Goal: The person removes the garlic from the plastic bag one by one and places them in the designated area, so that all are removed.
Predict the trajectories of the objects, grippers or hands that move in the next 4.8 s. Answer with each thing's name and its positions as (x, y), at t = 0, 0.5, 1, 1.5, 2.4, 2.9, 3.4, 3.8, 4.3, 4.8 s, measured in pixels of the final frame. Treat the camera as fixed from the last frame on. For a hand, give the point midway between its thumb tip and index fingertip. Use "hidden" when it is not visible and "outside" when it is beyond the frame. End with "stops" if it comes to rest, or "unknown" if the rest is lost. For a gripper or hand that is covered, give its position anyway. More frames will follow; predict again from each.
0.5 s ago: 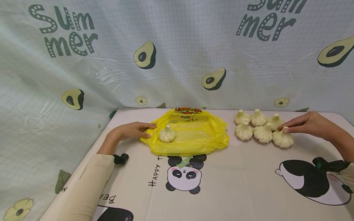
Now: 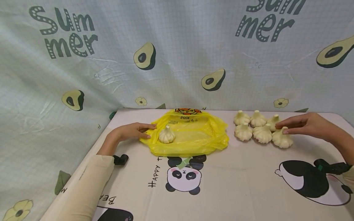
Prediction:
right hand: (277, 129) (272, 123) (249, 127) (218, 125) (171, 122) (167, 127) (164, 129) (165, 129) (162, 130) (166, 125)

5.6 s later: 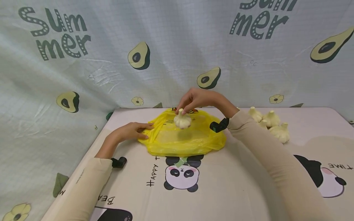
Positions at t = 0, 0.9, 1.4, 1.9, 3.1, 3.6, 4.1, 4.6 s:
white garlic bulb: (183, 120) (209, 120) (220, 123) (228, 124) (238, 131) (242, 136) (243, 140) (243, 143)
right hand: (177, 114) (205, 113) (218, 116) (225, 117) (235, 124) (239, 129) (241, 133) (240, 135)

